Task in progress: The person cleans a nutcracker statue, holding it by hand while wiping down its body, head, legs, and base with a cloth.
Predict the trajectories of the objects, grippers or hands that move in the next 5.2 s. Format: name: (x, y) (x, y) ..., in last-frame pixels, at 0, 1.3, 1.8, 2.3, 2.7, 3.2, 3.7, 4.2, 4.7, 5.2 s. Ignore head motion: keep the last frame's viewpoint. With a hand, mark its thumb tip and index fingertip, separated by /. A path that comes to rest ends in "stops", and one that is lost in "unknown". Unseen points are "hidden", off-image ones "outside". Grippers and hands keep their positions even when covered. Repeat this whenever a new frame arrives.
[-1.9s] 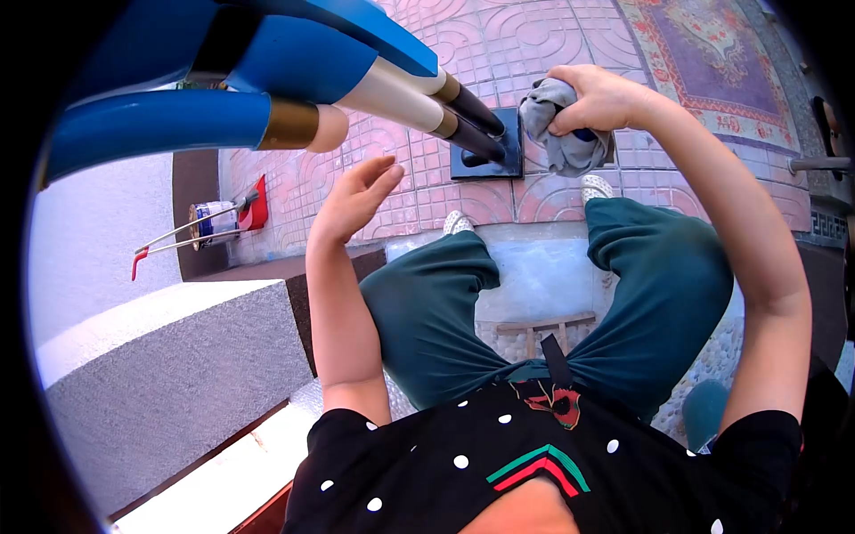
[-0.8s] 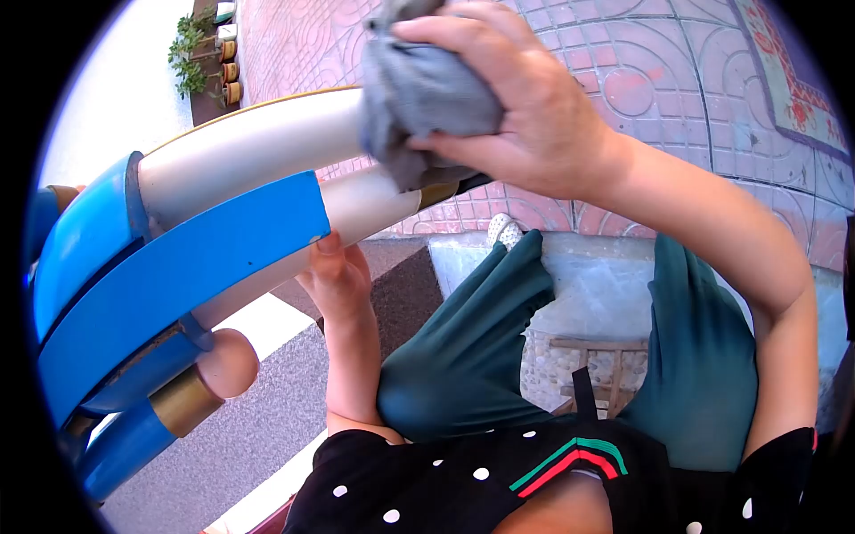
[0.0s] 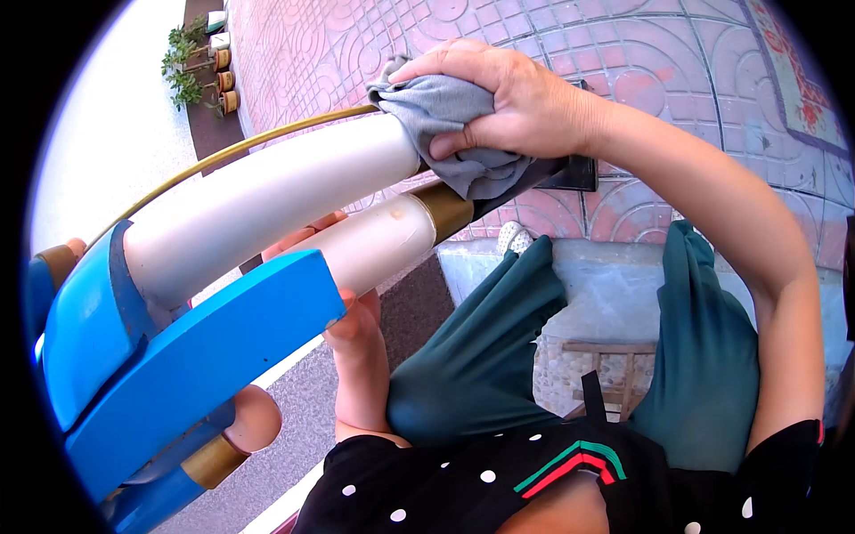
blue and white nutcracker statue: (214, 234) (220, 239) (223, 239) (216, 237) (195, 265) (145, 326) (192, 246) (202, 232) (221, 231) (236, 224)
grey and blue cloth: (448, 127) (476, 113) (468, 114) (424, 107) (265, 140) (142, 197) (458, 128) (452, 125) (545, 90) (574, 138)
left hand: (338, 303)/(296, 222) (335, 331)/(298, 233) (323, 339)/(282, 237) (335, 334)/(294, 235) (337, 324)/(298, 227) (329, 315)/(297, 230) (331, 312)/(300, 224) (329, 304)/(299, 221) (326, 335)/(281, 228) (337, 331)/(287, 238)
right hand: (437, 139)/(396, 81) (457, 138)/(425, 87) (444, 143)/(426, 87) (415, 145)/(370, 93) (202, 151)/(229, 56) (191, 297)/(187, 205) (462, 155)/(421, 83) (467, 146)/(420, 83) (565, 102)/(543, 61) (588, 139)/(576, 107)

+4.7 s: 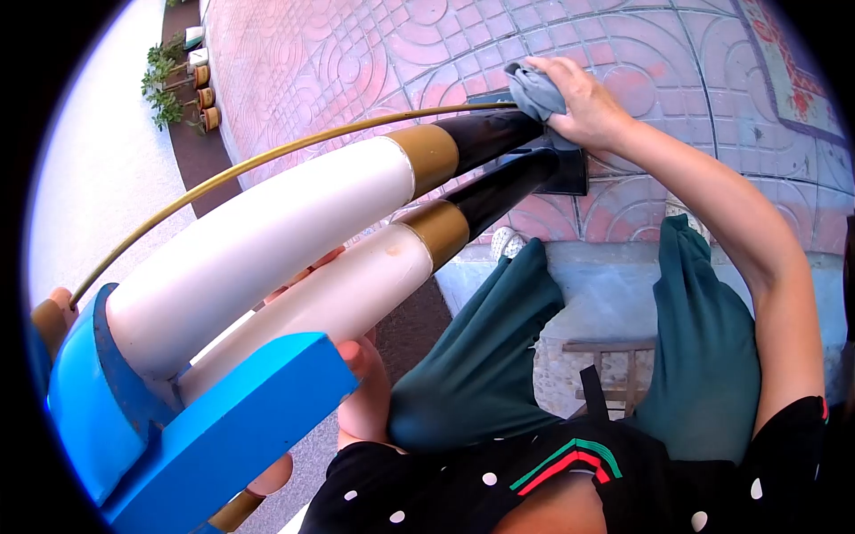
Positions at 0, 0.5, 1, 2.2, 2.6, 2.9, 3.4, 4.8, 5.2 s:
blue and white nutcracker statue: (207, 278) (222, 269) (233, 276) (239, 263) (242, 256) (241, 257) (245, 254) stops
grey and blue cloth: (534, 93) (566, 141) (597, 187) (582, 228) (561, 160) (558, 165) (572, 186) (577, 195) (588, 197)
left hand: (331, 376)/(271, 266) (342, 372)/(278, 275) (353, 390)/(282, 264) (333, 379)/(293, 274) (331, 389)/(293, 280) stops
right hand: (556, 105)/(532, 63) (580, 142)/(566, 109) (612, 184)/(597, 182) (585, 209)/(575, 193) (589, 177)/(561, 149) (579, 171)/(565, 156) (585, 166)/(564, 154) (562, 182)/(539, 153) (575, 183)/(555, 148)

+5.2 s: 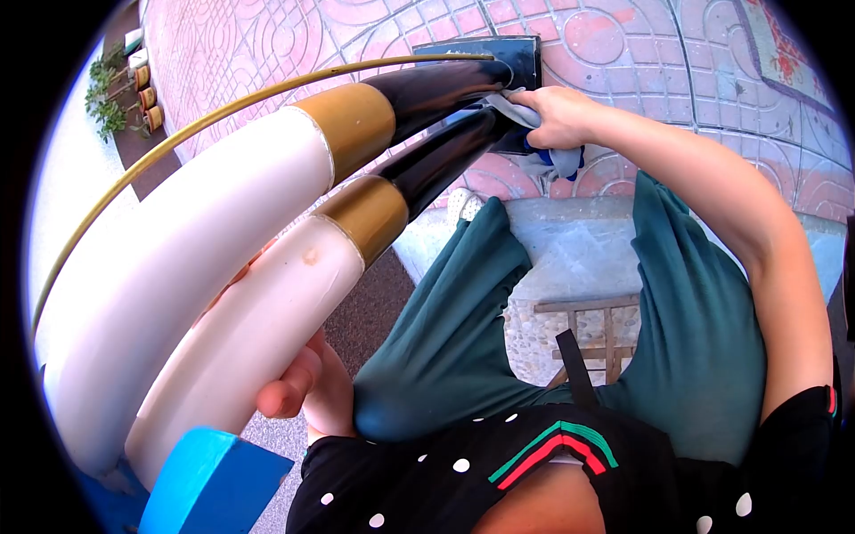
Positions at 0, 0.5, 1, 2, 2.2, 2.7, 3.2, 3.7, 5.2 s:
grey and blue cloth: (550, 150) (532, 151) (545, 133) (543, 144) (542, 151) (545, 149) (529, 77) (531, 89) (518, 71)
right hand: (536, 135)/(510, 98) (508, 136)/(494, 107) (546, 144)/(525, 104) (543, 119)/(514, 102) (538, 115)/(515, 97) (538, 112)/(515, 97) (551, 78)/(516, 53) (557, 97)/(526, 70) (520, 61)/(508, 44)

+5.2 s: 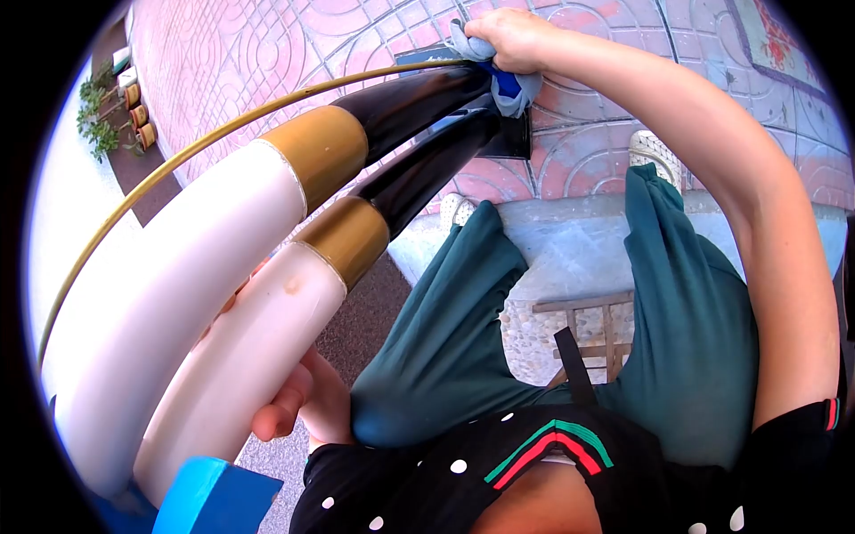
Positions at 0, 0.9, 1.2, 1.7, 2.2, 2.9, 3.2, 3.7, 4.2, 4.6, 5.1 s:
blue and white nutcracker statue: (144, 314) (154, 304) (157, 306) (164, 308) (155, 300) (156, 295) (160, 288) (160, 292) (158, 288) (148, 290) (151, 299)
grey and blue cloth: (501, 73) (486, 64) (498, 64) (500, 60) (489, 64) (503, 58) (541, 55) (502, 55) (502, 55) (500, 57) (543, 105)
left hand: (265, 450)/(203, 326) (269, 456)/(194, 334) (265, 454)/(185, 354) (255, 437)/(178, 354) (250, 425)/(170, 350) (252, 439)/(180, 348) (259, 433)/(184, 339) (258, 431)/(187, 339) (257, 437)/(188, 340) (270, 438)/(197, 304) (261, 446)/(195, 316)
right hand: (502, 63)/(489, 47) (471, 42)/(459, 27) (488, 44)/(477, 28) (493, 45)/(482, 36) (468, 44)/(460, 37) (513, 52)/(500, 27) (541, 38)/(549, 18) (499, 56)/(500, 12) (509, 72)/(489, 25) (489, 48)/(499, 33) (531, 115)/(544, 79)

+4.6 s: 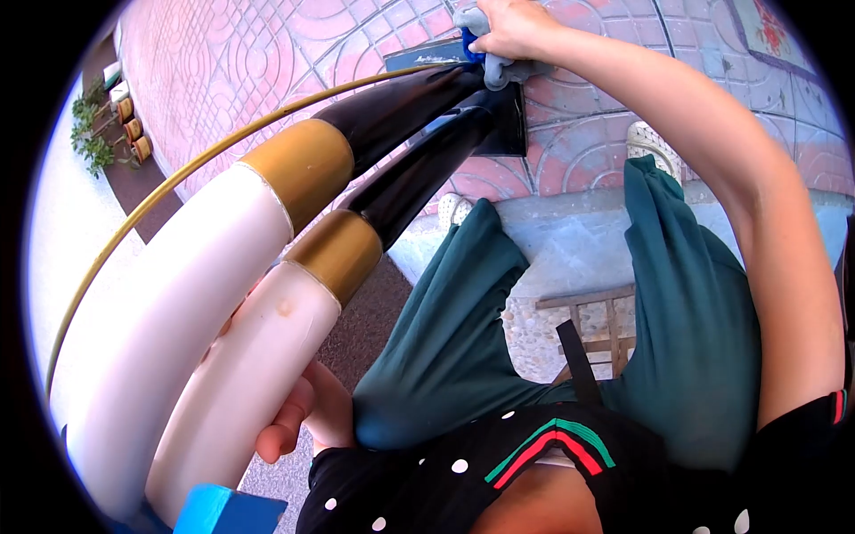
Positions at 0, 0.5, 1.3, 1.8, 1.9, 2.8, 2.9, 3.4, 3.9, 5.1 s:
grey and blue cloth: (489, 56) (536, 104) (513, 118) (537, 65) (531, 74) (506, 151) (493, 139) (480, 128) (490, 128) (371, 157)
left hand: (281, 457)/(202, 338) (274, 464)/(201, 350) (360, 353)/(319, 287) outside (512, 472)/(520, 485) (409, 362)/(360, 298) (369, 360)/(311, 287) (315, 357)/(292, 293) (309, 348)/(280, 286) (297, 361)/(250, 285)
right hand: (477, 48)/(487, 32) (523, 115)/(536, 76) (521, 150)/(526, 106) (524, 69)/(537, 33) (512, 59)/(510, 21) (519, 167)/(511, 132) (495, 170)/(485, 121) (488, 157)/(478, 121) (497, 149)/(492, 113) (387, 192)/(347, 129)

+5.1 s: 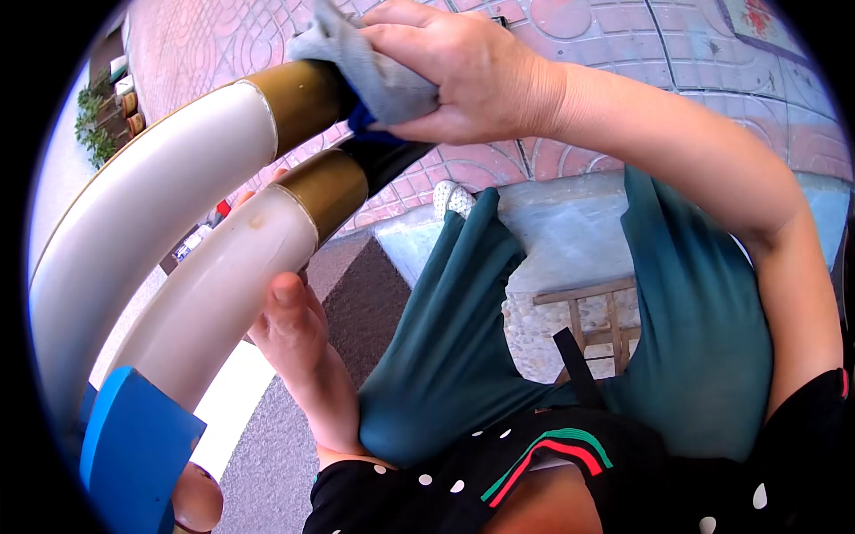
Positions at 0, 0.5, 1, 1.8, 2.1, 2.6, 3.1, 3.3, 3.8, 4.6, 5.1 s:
blue and white nutcracker statue: (114, 234) (113, 245) (108, 243) (105, 228) (105, 242) (105, 248) (103, 256) (137, 308) (159, 358) (172, 359) (174, 361)
grey and blue cloth: (371, 77) (439, 48) (472, 54) (417, 50) (389, 56) (430, 52) (449, 59) (454, 83) (423, 121) (415, 133) (545, 83)
left hand: (268, 289)/(233, 217) (298, 268)/(237, 214) (294, 268)/(247, 194) (302, 262)/(253, 181) (301, 258)/(254, 188) (291, 277)/(241, 180) (319, 256)/(241, 184) (312, 281)/(256, 238) (288, 263)/(231, 225) (265, 266)/(242, 237) (271, 277)/(233, 229)
right hand: (384, 115)/(353, 49) (452, 78)/(435, 33) (471, 71)/(458, 36) (400, 40)/(374, 14) (396, 67)/(364, 36) (428, 85)/(359, 51) (414, 93)/(368, 66) (413, 123)/(375, 90) (444, 172)/(398, 103) (443, 187)/(389, 96) (541, 89)/(534, 46)

